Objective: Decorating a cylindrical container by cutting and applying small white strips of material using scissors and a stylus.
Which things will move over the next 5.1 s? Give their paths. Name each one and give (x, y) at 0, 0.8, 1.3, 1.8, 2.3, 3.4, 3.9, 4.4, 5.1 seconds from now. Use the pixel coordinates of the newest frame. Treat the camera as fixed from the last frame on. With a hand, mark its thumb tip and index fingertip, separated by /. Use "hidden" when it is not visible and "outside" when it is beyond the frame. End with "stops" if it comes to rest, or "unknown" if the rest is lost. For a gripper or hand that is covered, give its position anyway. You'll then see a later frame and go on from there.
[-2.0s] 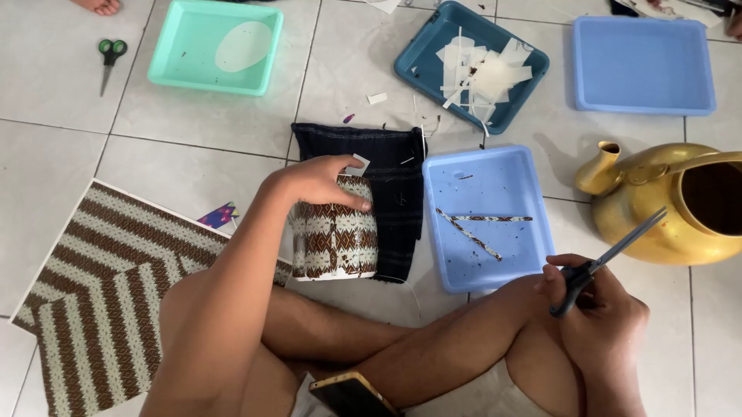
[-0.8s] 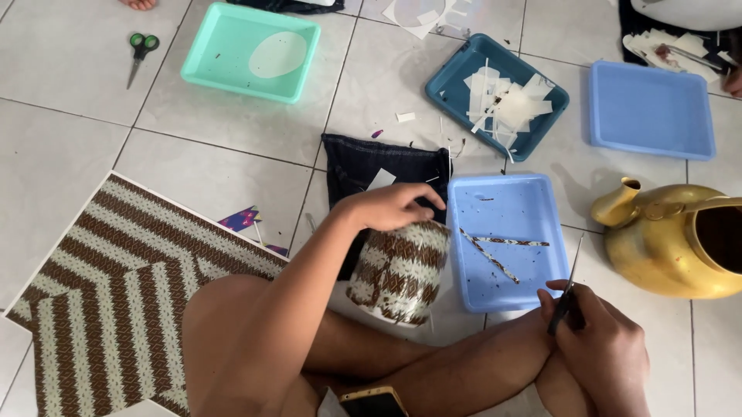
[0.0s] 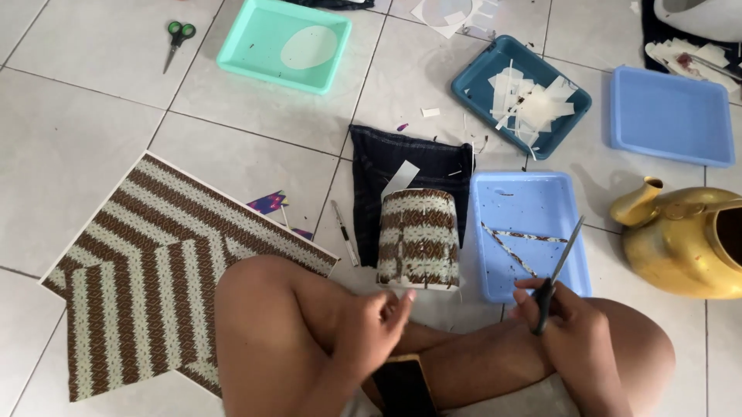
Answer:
black and blue handled scissors: (552, 280) (502, 263) (496, 265) (493, 266) (492, 265) (446, 190) (444, 187) (460, 191) (441, 142)
slim silver craft knife: (344, 233) (344, 233) (344, 233) (344, 233) (344, 233) (344, 233) (344, 233) (344, 233) (337, 215)
left hand: (414, 296)/(396, 326) (446, 291)/(408, 317) (430, 291)/(400, 320) (430, 292)/(399, 315) (422, 292)/(397, 314) (436, 297)/(420, 216) (435, 293)/(421, 217) (440, 303)/(429, 226) (337, 225)/(328, 217)
right hand: (520, 298)/(518, 288) (470, 277)/(481, 264) (462, 284)/(472, 264) (462, 286)/(471, 263) (462, 285)/(471, 264) (427, 219)/(447, 184) (427, 218)/(446, 185) (433, 199)/(453, 179) (442, 166)/(460, 150)

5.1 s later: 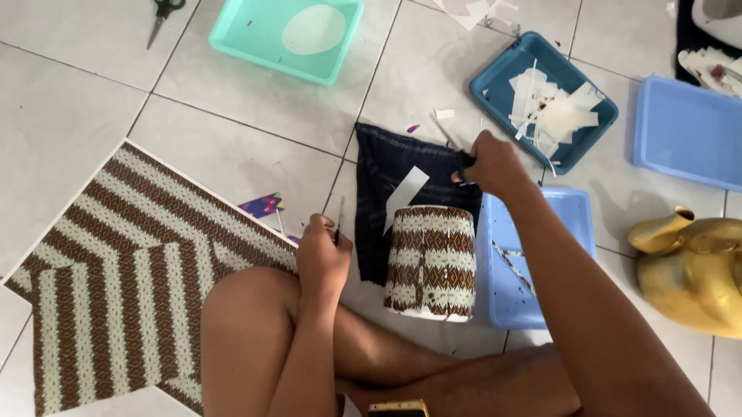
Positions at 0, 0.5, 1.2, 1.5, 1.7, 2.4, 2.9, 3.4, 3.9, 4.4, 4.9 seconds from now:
black and blue handled scissors: (457, 151) (445, 169) stops
slim silver craft knife: (339, 226) (379, 219) (521, 231) (502, 211) (496, 208) (498, 205) (496, 205) (502, 207) (531, 231) (539, 234) (563, 227)
left hand: (338, 235)/(328, 226) (376, 219)/(372, 212) (448, 336)/(441, 280) (447, 327)/(441, 270) (450, 331)/(442, 270) (450, 334)/(446, 269) (450, 334)/(451, 278) (448, 319)/(453, 301) (448, 322)/(440, 325) (453, 322)/(449, 325) (454, 253)/(454, 247)
right hand: (456, 176)/(476, 160) (452, 161)/(444, 130) (499, 228)/(480, 235) (483, 214)/(468, 227) (478, 211)/(464, 225) (479, 208)/(465, 223) (477, 208)/(465, 224) (485, 206)/(470, 223) (514, 226)/(494, 238) (525, 227)/(502, 238) (546, 219)/(517, 222)

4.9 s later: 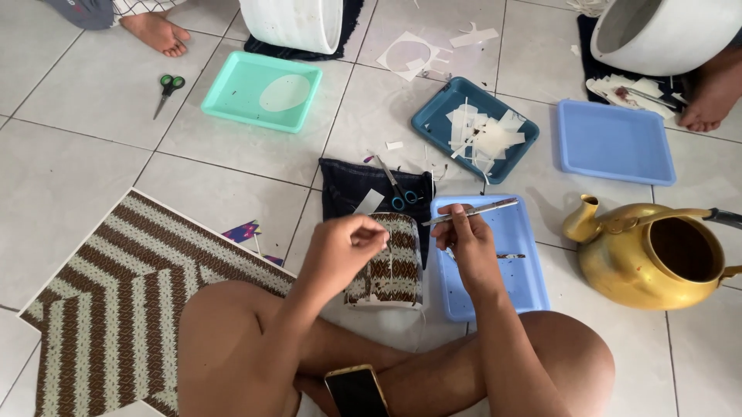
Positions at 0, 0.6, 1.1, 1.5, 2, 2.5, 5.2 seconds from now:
slim silver craft knife: (471, 212) (485, 199) (536, 189) (544, 185) (513, 186) (424, 203) (481, 243)
thin white trimmed strip: (388, 257) (399, 157) (446, 124) (474, 105) hidden hidden hidden
left hand: (383, 240)/(384, 236) (401, 135)/(402, 132) (468, 54)/(468, 56) (486, 74)/(486, 71) (440, 121)/(436, 120) (345, 287)/(347, 273) unknown
right hand: (458, 208)/(438, 214) (475, 193)/(452, 200) (527, 180)/(504, 183) (534, 177)/(510, 180) (501, 181)/(481, 184) (411, 207)/(408, 221) (475, 239)/(460, 250)

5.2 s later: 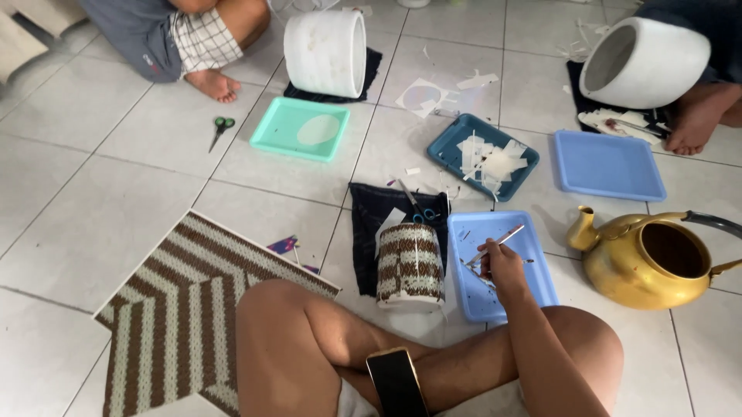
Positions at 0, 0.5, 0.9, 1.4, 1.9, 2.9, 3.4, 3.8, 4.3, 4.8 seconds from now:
brown and white patterned cylindrical container: (409, 265) (409, 265) (409, 265) (420, 255) (421, 253) (410, 245) stops
slim silver craft knife: (496, 246) (496, 243) (511, 261) (510, 255) (503, 249) (476, 262) (459, 264) (458, 265) (456, 262) (463, 263)
right hand: (490, 242)/(478, 253) (488, 240)/(478, 249) (504, 257)/(491, 254) (504, 251)/(492, 251) (499, 243)/(484, 246) (464, 264)/(457, 265) (450, 264)/(448, 269) (448, 264)/(447, 269) (446, 258)/(445, 263) (452, 264)/(449, 264)

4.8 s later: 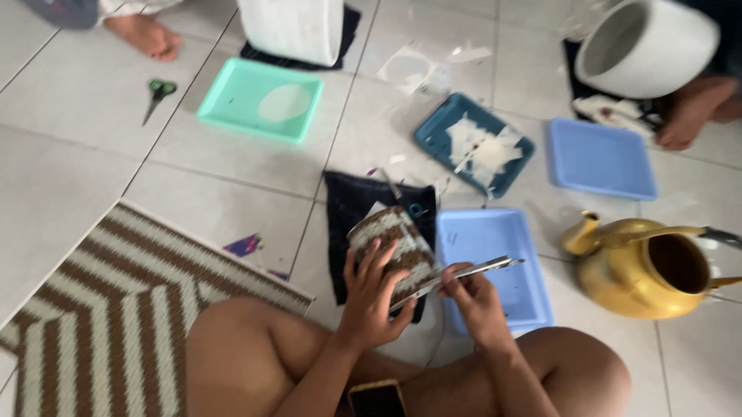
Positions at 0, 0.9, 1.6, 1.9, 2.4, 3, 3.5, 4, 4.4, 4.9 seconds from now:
left hand: (414, 298)/(410, 276) (413, 299)/(407, 278) (413, 302)/(407, 278) (414, 301)/(408, 279) (413, 301)/(408, 278) (412, 301)/(409, 283) (413, 299)/(409, 289) (413, 300)/(410, 297) stops

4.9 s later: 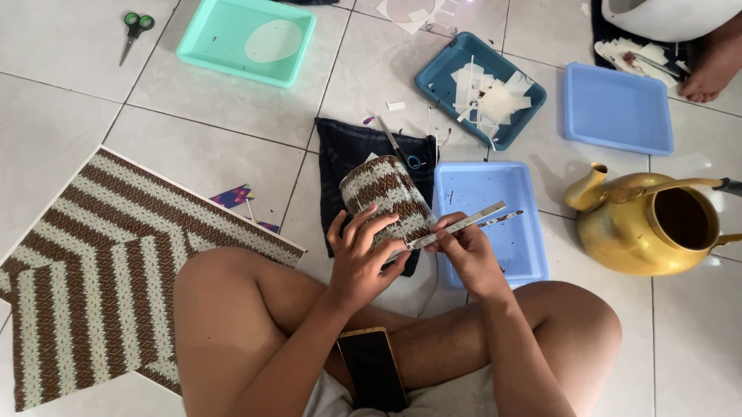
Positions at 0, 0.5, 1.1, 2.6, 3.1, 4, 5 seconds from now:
brown and white patterned cylindrical container: (386, 205) (388, 204) (387, 205) (400, 211) (400, 211) (405, 240) (391, 221)
slim silver craft knife: (454, 227) (460, 227) (454, 228) (507, 202) (512, 192) (524, 200) (544, 211)
left hand: (409, 248)/(402, 247) (409, 249)/(400, 247) (409, 248)/(401, 249) (454, 132)/(441, 136) (445, 115)/(456, 88) (450, 171)/(442, 203) (414, 164)/(395, 198)
right hand: (438, 231)/(432, 226) (441, 238)/(435, 232) (435, 240)/(428, 236) (488, 205)/(479, 205) (498, 193)/(487, 195) (509, 202)/(496, 200) (525, 207)/(518, 200)

